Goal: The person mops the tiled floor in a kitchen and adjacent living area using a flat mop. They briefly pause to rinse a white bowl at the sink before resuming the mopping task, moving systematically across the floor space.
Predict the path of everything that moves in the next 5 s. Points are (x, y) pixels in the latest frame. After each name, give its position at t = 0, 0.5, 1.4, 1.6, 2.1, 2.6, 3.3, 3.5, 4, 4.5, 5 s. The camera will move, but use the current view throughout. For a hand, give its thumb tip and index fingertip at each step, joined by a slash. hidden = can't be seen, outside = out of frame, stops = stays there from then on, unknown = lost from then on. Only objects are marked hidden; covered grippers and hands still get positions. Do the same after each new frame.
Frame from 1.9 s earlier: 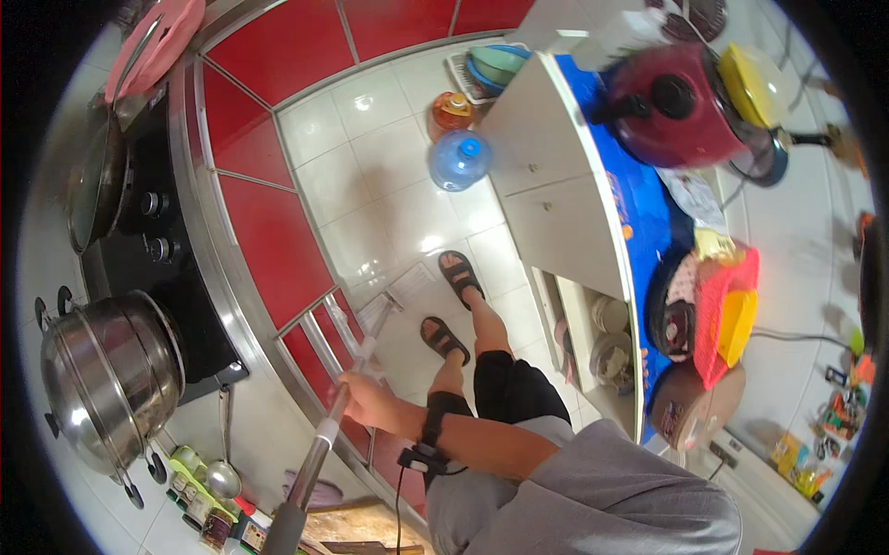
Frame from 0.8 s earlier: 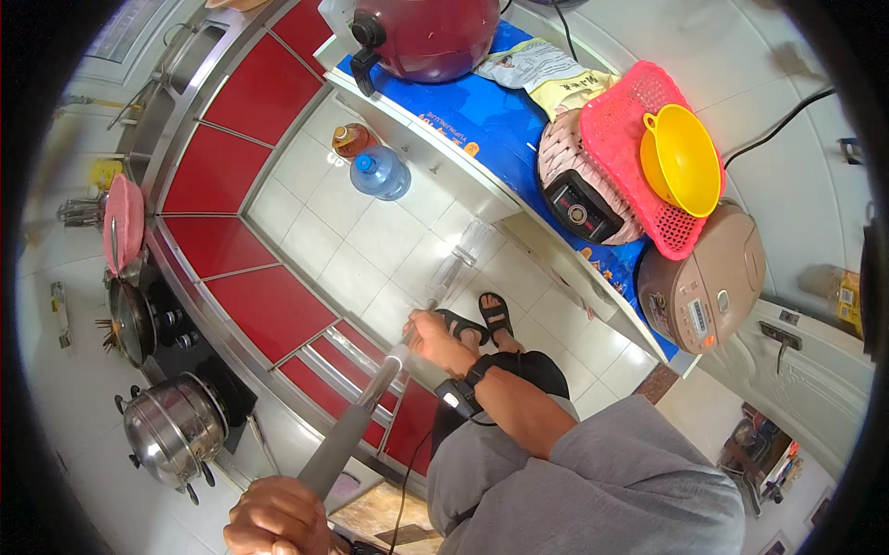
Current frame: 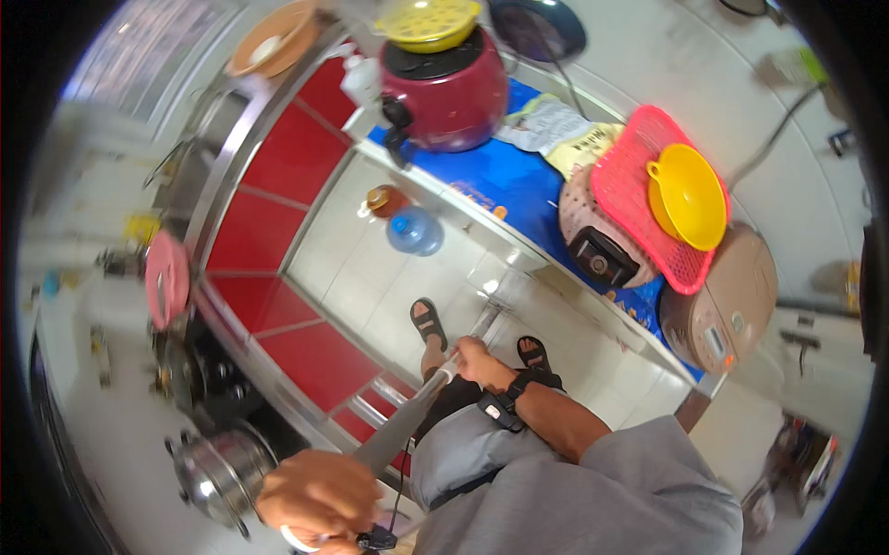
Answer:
flat mop with grey handle: (446, 372) (389, 295) (475, 307) (446, 275) (454, 276) (578, 373) (407, 258) (482, 323) (552, 383) (418, 290) (399, 318)
left hand: (365, 542)/(339, 520) (156, 292)/(177, 307) (337, 200)/(320, 248) (325, 156)/(318, 172) (333, 206)/(359, 193) (530, 357)/(543, 337) (279, 181)/(311, 172) (320, 227)/(349, 219) (477, 356)/(491, 344) (294, 195)/(323, 190) (298, 254)/(319, 247)
right hand: (453, 341)/(452, 341) (413, 294)/(411, 297) (479, 295)/(472, 297) (454, 282)/(454, 285) (465, 287)/(460, 291) (567, 364)/(570, 369) (437, 264)/(439, 272) (456, 276)/(451, 277) (566, 372)/(560, 371) (446, 290)/(442, 289) (425, 309)/(423, 309)

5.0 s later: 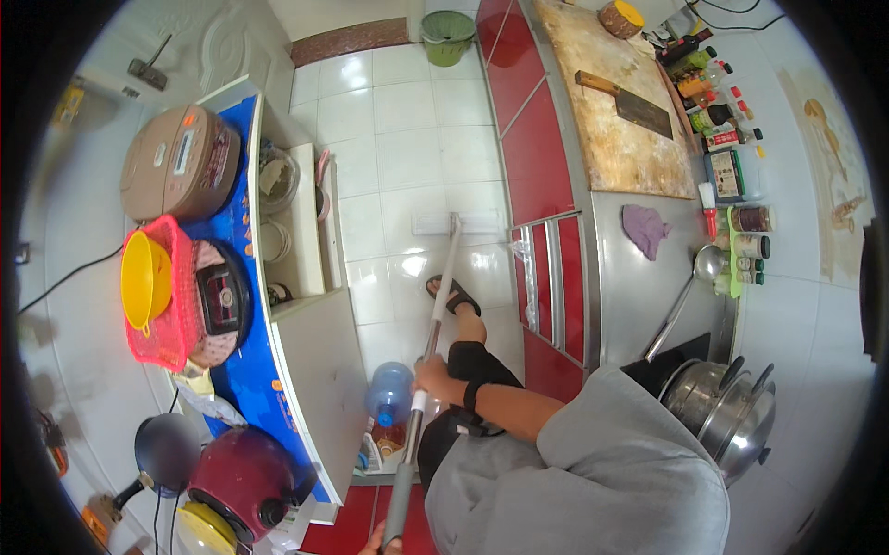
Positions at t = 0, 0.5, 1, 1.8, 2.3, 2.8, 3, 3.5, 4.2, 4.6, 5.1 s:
flat mop with grey handle: (420, 401) (439, 219) (409, 375) (445, 226) (441, 308) (434, 303) (450, 242) (401, 402) (444, 198) (445, 146) (390, 272)
left hand: (394, 540)/(386, 523) (439, 349)/(428, 337) (375, 538)/(368, 517) (442, 365)/(437, 348) (426, 464)/(421, 444) (421, 460)/(417, 443) (450, 395)/(440, 377) outside/(342, 538) (443, 306)/(445, 316) (436, 221)/(439, 234) (327, 431)/(334, 430)
right hand: (414, 368)/(416, 369) (429, 209)/(427, 212) (404, 340)/(409, 343) (436, 216)/(435, 214) (430, 285)/(433, 284) (422, 284)/(427, 286) (437, 234)/(438, 237) (399, 367)/(402, 370) (428, 193)/(429, 196) (431, 154)/(434, 156) (390, 262)/(390, 267)

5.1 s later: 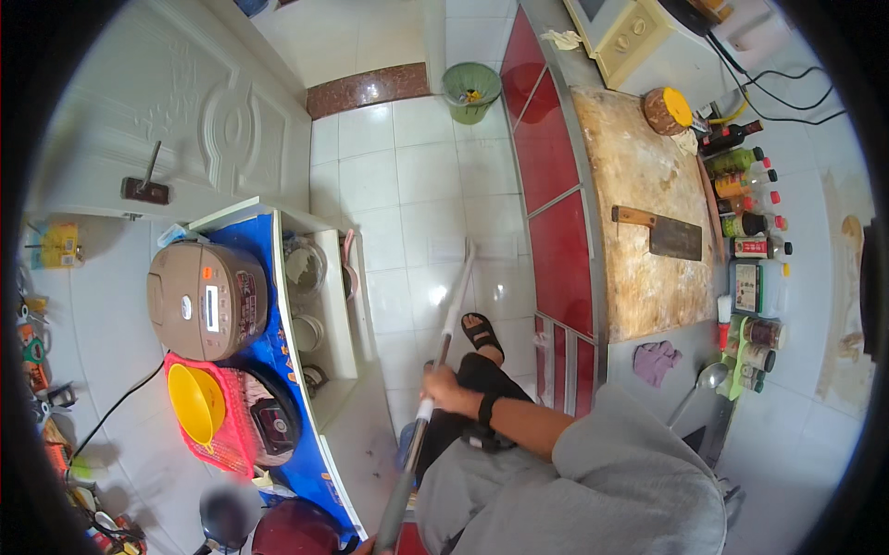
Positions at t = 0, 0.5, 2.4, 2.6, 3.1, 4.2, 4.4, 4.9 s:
flat mop with grey handle: (425, 409) (423, 323) (298, 183) (247, 153) (255, 142) (488, 155) (502, 162) (507, 141)
white door with metal handle: (195, 118) (195, 118) (195, 118) (195, 118) (195, 118) (159, 132) (165, 127) (176, 131)
left hand: (388, 552)/(390, 547) (388, 477)/(392, 469) (169, 304)/(161, 305) (67, 199)/(73, 220) (118, 152)/(131, 148) (88, 205)/(92, 210) (93, 196)/(96, 201) (123, 159)/(118, 170)
right hand: (423, 374)/(422, 380) (421, 303)/(426, 302) (321, 194)/(322, 196) (282, 188)/(282, 191) (285, 167)/(291, 167) (460, 137)/(468, 140) (474, 148)/(483, 151) (478, 131)/(485, 133)

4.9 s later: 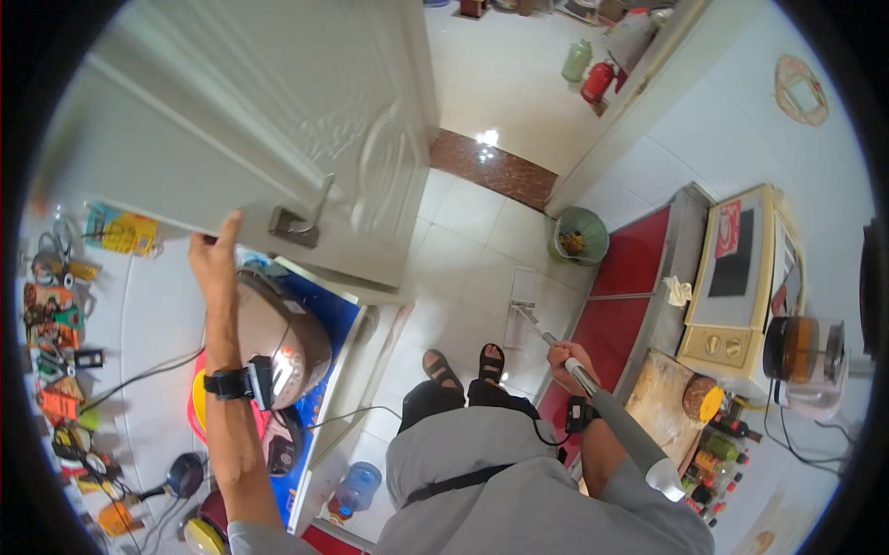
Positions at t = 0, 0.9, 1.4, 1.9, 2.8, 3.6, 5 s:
flat mop with grey handle: (572, 365) (590, 395) (585, 380) (493, 338) (337, 222) (353, 247) (342, 251)
white door with metal handle: (299, 146) (474, 114) (523, 77) stops
left hand: (235, 215)/(224, 211) (566, 163)/(501, 99) (642, 333)/(636, 313) (536, 530)/(536, 485) (275, 215)/(299, 264) (193, 274)/(223, 288) (180, 354)/(221, 364)
right hand: (558, 342)/(562, 347) (576, 367)/(580, 373) (571, 355)/(577, 361) (495, 315)/(505, 321) (351, 248)/(359, 248) (386, 271)/(385, 268) (368, 286)/(365, 281)

